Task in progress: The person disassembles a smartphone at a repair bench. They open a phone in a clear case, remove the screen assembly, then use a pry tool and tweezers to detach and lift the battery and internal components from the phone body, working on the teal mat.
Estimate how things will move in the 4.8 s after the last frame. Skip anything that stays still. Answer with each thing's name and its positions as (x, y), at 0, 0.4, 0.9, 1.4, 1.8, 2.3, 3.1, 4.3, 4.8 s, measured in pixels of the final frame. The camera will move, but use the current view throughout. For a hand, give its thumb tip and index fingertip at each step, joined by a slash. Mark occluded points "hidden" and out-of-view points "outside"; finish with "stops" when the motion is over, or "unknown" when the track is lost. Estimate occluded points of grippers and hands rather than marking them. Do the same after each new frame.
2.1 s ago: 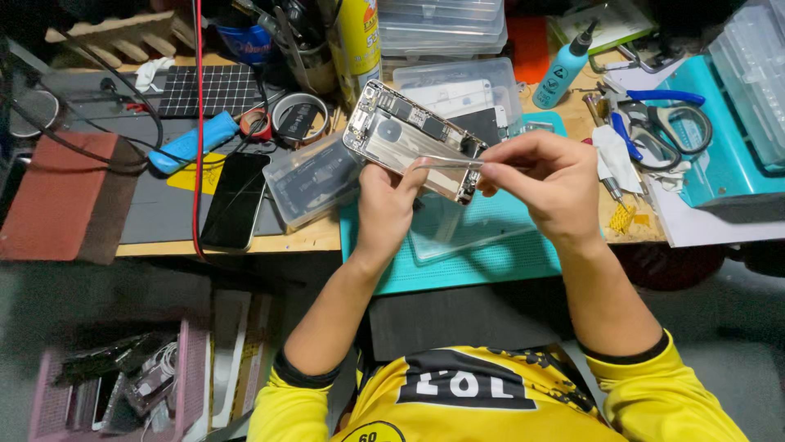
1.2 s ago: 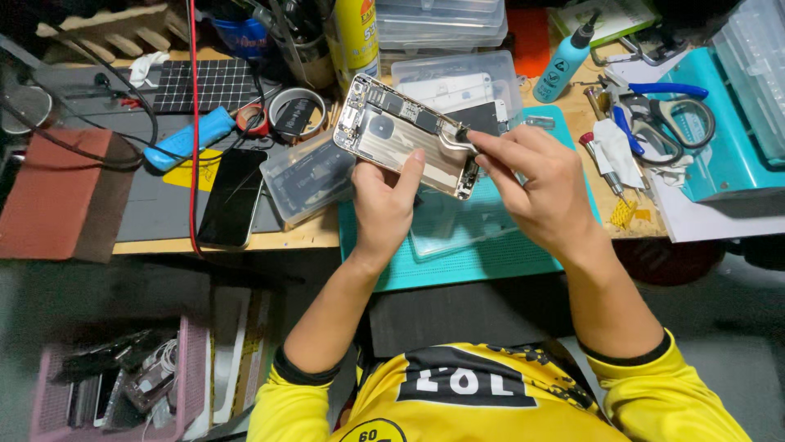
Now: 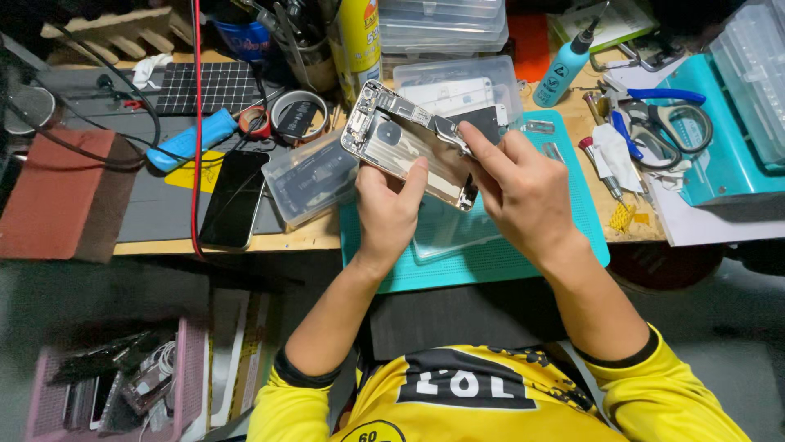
gold phone rear housing: (411, 146) (415, 148) (418, 147) (403, 143) (341, 123) (327, 126) (400, 129) (428, 146) (442, 149)
narrow phone logic board: (426, 119) (430, 112) (441, 107) (482, 74) (500, 130) (465, 200) (475, 208) stops
metal tweezers: hidden hidden hidden (521, 166) hidden hidden (526, 132) (577, 124) (555, 165)
left hand: (422, 162)/(416, 153) (423, 162)/(415, 154) (423, 164)/(413, 157) (408, 159)/(401, 151) (345, 136)/(332, 111) (323, 138)/(312, 113) (396, 146)/(397, 132) (418, 145)/(419, 111) (438, 157)/(433, 107)
right hand: (469, 164)/(463, 125) (489, 154)/(473, 122) (498, 150)/(482, 114) (545, 133)/(532, 95) (555, 152)/(545, 136) (522, 208)/(500, 189) (529, 153)/(529, 135) (554, 137)/(567, 135) (539, 169)/(551, 164)

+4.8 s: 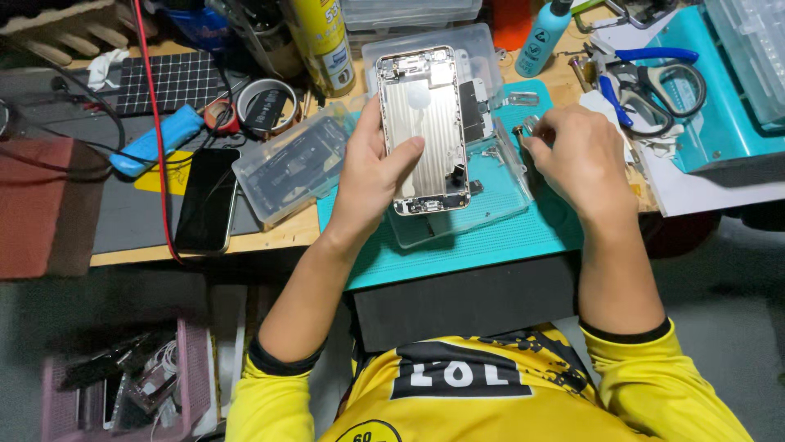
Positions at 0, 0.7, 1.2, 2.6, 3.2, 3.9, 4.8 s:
gold phone rear housing: (423, 130) (403, 128) (395, 111) (407, 130) (420, 135) (423, 135) (406, 140)
gold precision screwdriver: (525, 147) (546, 110) (459, 123) (420, 176) (402, 193) stops
left hand: (420, 140)/(411, 86) (399, 138)/(387, 90) (389, 126)/(395, 111) (360, 118)/(395, 113) (370, 121)/(402, 108) (372, 122)/(404, 108) (361, 110)/(433, 97)
right hand: (529, 142)/(542, 136) (591, 72)/(582, 82) (484, 122)/(489, 142) (473, 169)/(483, 150) (433, 196)/(422, 182) (434, 197)/(424, 179) (415, 194)/(413, 178)

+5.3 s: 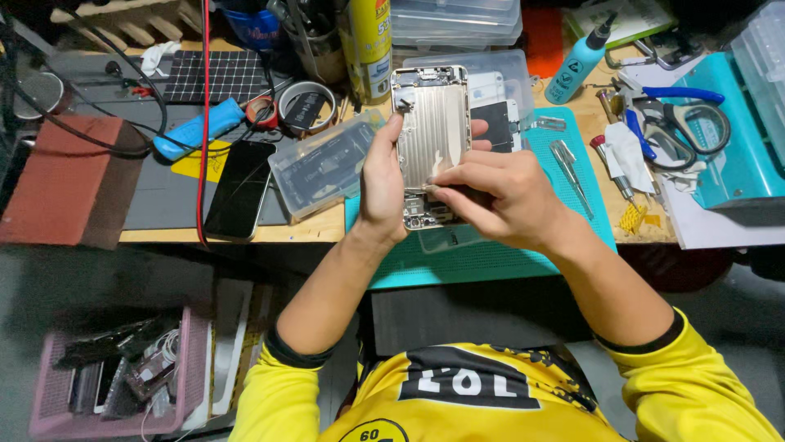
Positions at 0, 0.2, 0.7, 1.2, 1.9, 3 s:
gold phone rear housing: (433, 147) (432, 146) (430, 151) (429, 149) (427, 143) (378, 129)
gold precision screwdriver: (448, 189) (451, 189) (449, 191) (452, 190) (447, 190) (510, 183)
left hand: (394, 116)/(465, 110) (393, 115)/(462, 108) (391, 117)/(460, 113) (391, 117)/(458, 111) (389, 113)/(458, 109) (335, 104)/(395, 79)
right hand: (442, 194)/(437, 180) (440, 199)/(441, 182) (441, 197)/(436, 182) (442, 202)/(437, 186) (442, 198)/(437, 182) (509, 169)/(486, 160)

